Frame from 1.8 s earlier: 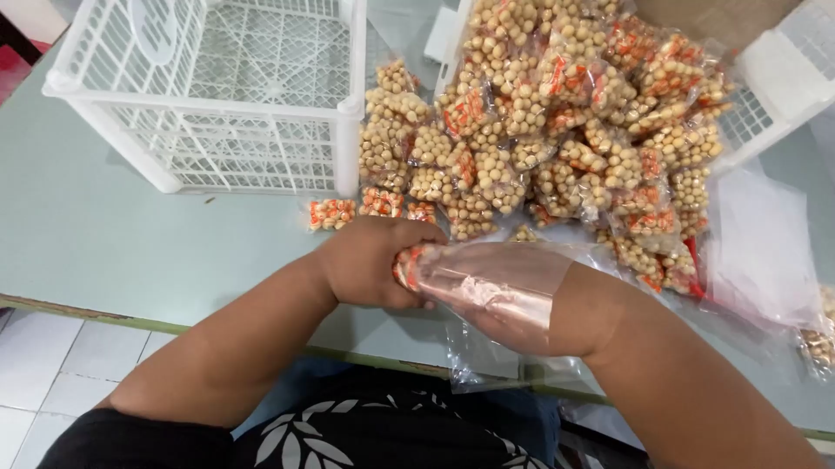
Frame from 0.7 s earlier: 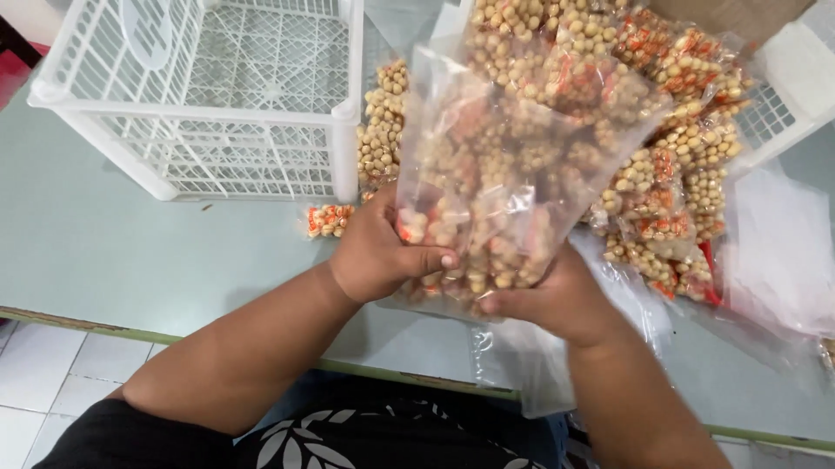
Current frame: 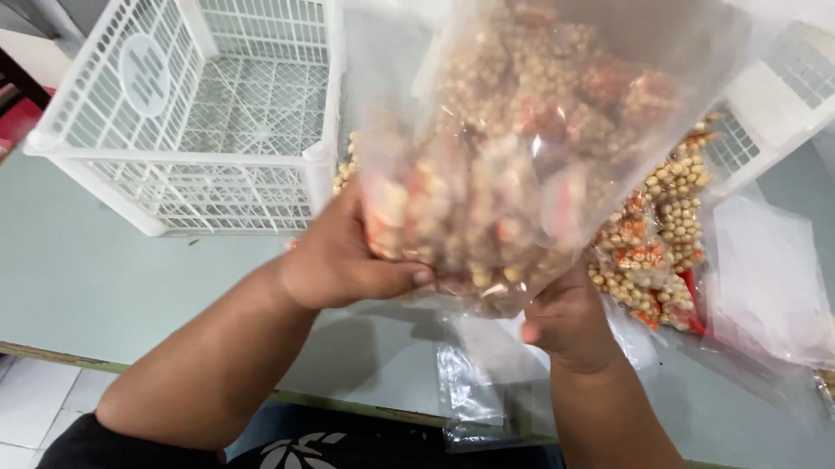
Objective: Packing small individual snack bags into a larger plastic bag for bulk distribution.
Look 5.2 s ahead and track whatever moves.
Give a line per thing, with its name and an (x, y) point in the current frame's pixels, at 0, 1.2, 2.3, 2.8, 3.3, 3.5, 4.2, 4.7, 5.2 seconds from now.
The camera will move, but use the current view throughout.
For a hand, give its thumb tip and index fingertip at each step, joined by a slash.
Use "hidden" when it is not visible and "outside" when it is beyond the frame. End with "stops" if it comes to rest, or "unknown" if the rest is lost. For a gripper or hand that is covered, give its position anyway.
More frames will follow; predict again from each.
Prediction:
large clear plastic bag: (522, 156) (558, 208) (468, 163) (469, 164) (474, 178) (473, 177) (476, 168) (499, 196) (491, 197)
small snack packet: hidden (568, 215) (577, 225) (533, 296) (658, 137) stops
small snack packet: hidden hidden hidden (590, 208) (590, 208) (588, 224) (556, 270) (609, 232) (639, 223)
left hand: (438, 290)/(437, 191) (429, 272)/(437, 214) (360, 213)/(419, 186) (365, 216)/(418, 191) (333, 216)/(377, 197) (339, 219)/(381, 201) (365, 211)/(423, 184) (405, 251)/(431, 204) (408, 246)/(415, 203)
right hand: (482, 319)/(503, 256) (507, 262)/(521, 222) (579, 227)/(579, 222) (532, 262)/(534, 263) (581, 230)/(614, 211) (554, 252)/(605, 216) (580, 273)/(547, 267) (642, 263)/(595, 222) (660, 248)/(640, 204)

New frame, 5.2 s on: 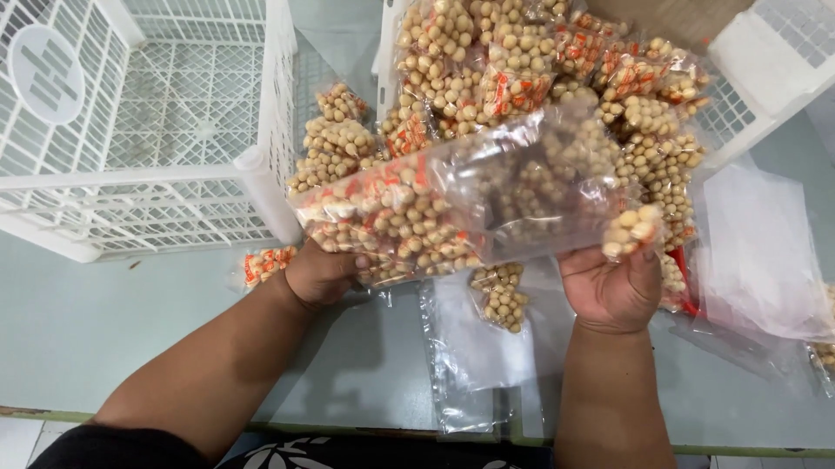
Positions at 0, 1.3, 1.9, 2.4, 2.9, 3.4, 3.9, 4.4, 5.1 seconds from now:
large clear plastic bag: (463, 198) (451, 178) (464, 224) (471, 248) (473, 249) (491, 272) (482, 309) (484, 270) (470, 273)
small snack packet: (631, 232) (579, 233) (596, 227) (558, 253) (522, 273) (533, 288) (499, 321) (519, 288) (490, 293)
left hand: (374, 260)/(380, 209) (357, 254)/(367, 209) (367, 277)/(374, 222) (397, 289)/(403, 248) (392, 290)/(398, 246) (385, 281)/(381, 228) (434, 345)/(463, 243) (440, 305)/(419, 261) (422, 297)/(415, 251)
right hand: (654, 246)/(631, 196) (570, 244)/(575, 221) (616, 230)/(594, 201) (580, 249)/(573, 221) (560, 270)/(565, 274) (534, 276)/(550, 289) (511, 316)/(493, 307) (621, 321)/(571, 277) (504, 323)/(492, 294)

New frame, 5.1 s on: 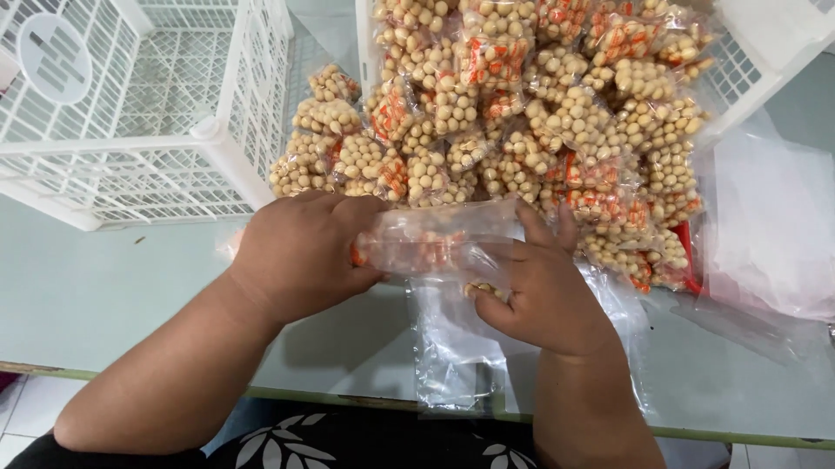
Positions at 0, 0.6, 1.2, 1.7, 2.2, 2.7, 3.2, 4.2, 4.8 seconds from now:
large clear plastic bag: (437, 241) (411, 187) (406, 190) (405, 191) (415, 215) (411, 189) (384, 195) (388, 242) (392, 248)
small snack packet: (437, 250) (433, 201) (423, 207) (426, 211) (434, 230) (438, 210) (405, 206) hidden hidden
small snack packet: hidden (551, 202) (549, 191) (549, 207) (561, 207) (558, 195) (581, 206) (425, 248) (425, 265)
left hand: (384, 262)/(379, 216) (366, 251)/(333, 176) (357, 253)/(329, 192) (357, 253)/(328, 175) (367, 266)/(346, 196) (344, 253)/(336, 188) (311, 254)/(314, 186) (332, 269)/(334, 214) (321, 261)/(329, 206)
right hand: (474, 294)/(463, 264) (516, 230)/(516, 217) (560, 192)/(555, 186) (536, 221)/(549, 179) (548, 218)/(562, 212) (566, 202)/(562, 210) (579, 231)/(610, 200) (489, 248)/(475, 232) (442, 303)/(418, 270)

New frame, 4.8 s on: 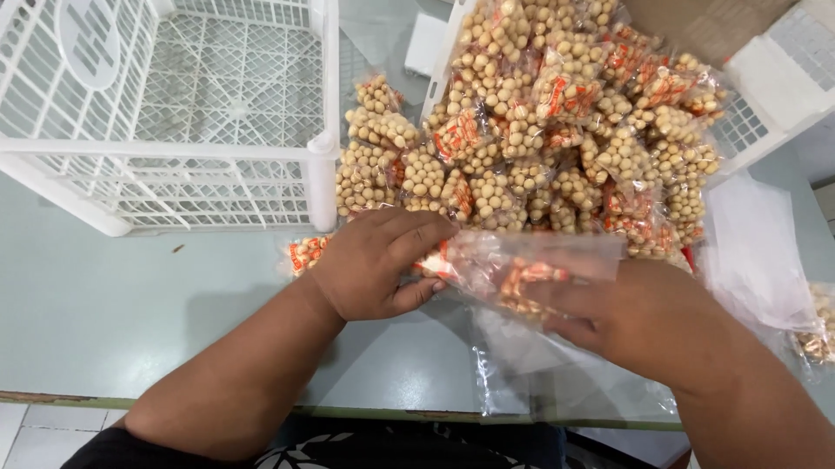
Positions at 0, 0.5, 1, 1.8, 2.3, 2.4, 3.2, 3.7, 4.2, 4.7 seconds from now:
large clear plastic bag: (509, 271) (509, 276) (505, 232) (509, 232) (508, 231) (506, 231) (508, 260) (513, 271) (511, 269) (506, 254)
small snack packet: (532, 287) (520, 292) (528, 246) (529, 248) (531, 248) (531, 250) hidden hidden hidden hidden
small snack packet: hidden hidden hidden (616, 255) (672, 250) (671, 265) (545, 270) (518, 287) (507, 276) (520, 263)
left hand: (439, 283)/(451, 229) (438, 284)/(449, 231) (440, 262)/(434, 205) (441, 262)/(431, 203) (438, 262)/(432, 207) (438, 263)/(432, 208) (443, 278)/(442, 224) (443, 284)/(448, 233) (440, 280)/(446, 228) (441, 269)/(441, 216)
right hand: (552, 323)/(525, 291) (553, 311)/(510, 291) (577, 281)/(581, 277) (587, 250)/(583, 251) (667, 260)/(674, 243) (665, 271)/(672, 255) (585, 283)/(587, 267) (539, 313)/(515, 290) (558, 304)/(523, 295) (648, 273)/(622, 242)

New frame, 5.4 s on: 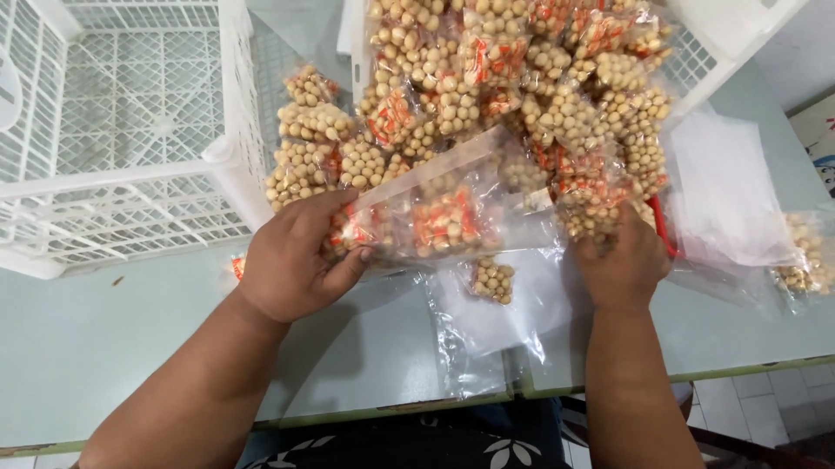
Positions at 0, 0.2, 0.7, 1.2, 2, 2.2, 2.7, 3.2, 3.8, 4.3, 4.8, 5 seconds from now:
large clear plastic bag: (444, 208) (441, 208) (441, 208) (441, 209) (439, 206) (438, 206) (440, 204) (440, 209) (441, 212) (438, 215) (446, 237) (446, 242)
small snack packet: (446, 221) (444, 221) (444, 221) (443, 221) (440, 218) (442, 219) (442, 220) (443, 222) (445, 224) (445, 228) (452, 244) (449, 250)
small snack packet: (598, 219) (601, 217) (601, 219) (602, 226) (573, 233) (562, 236) (567, 242) (630, 222) (646, 223) (626, 229) (562, 221) (528, 226)
left hand: (370, 252)/(351, 195) (371, 251)/(351, 194) (371, 251)/(350, 194) (370, 250)/(351, 195) (368, 249)/(348, 193) (369, 249)/(348, 193) (370, 247)/(349, 192) (367, 249)/(348, 193) (368, 252)/(350, 194) (369, 255)/(353, 195) (372, 265)/(362, 207) (373, 268)/(365, 211)
right hand: (587, 237)/(628, 202) (587, 224)/(617, 217) (596, 231)/(613, 214) (595, 230)/(615, 225) (560, 237)/(580, 223) (558, 234)/(564, 222) (558, 245)/(577, 243) (623, 238)/(649, 213) (622, 246)/(642, 216) (600, 257)/(611, 231) (560, 233)/(578, 206) (547, 240)/(554, 216)

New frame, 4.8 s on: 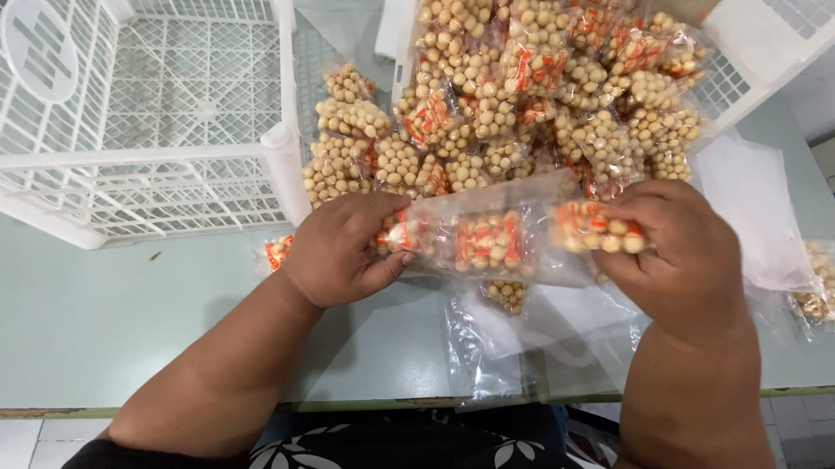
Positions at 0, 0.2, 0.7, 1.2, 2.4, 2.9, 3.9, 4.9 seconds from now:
large clear plastic bag: (483, 234) (483, 240) (482, 250) (486, 254) (462, 190) (461, 194) (466, 190) (444, 203)
small snack packet: (596, 228) (566, 230) (495, 256) (476, 261) (461, 203) (460, 203) (464, 204) (456, 211)
left hand: (409, 256)/(404, 200) (411, 260)/(407, 204) (412, 265)/(411, 213) (415, 267)/(418, 216) (395, 243)/(369, 187) (392, 237)/(369, 184) (395, 243)/(371, 192) (388, 247)/(366, 193)
right hand: (593, 240)/(614, 214) (582, 245)/(595, 221) (525, 260)/(505, 256) (536, 268)/(493, 270) (597, 264)/(606, 255) (632, 257)/(645, 248) (622, 254)/(631, 265) (627, 312)/(608, 277)

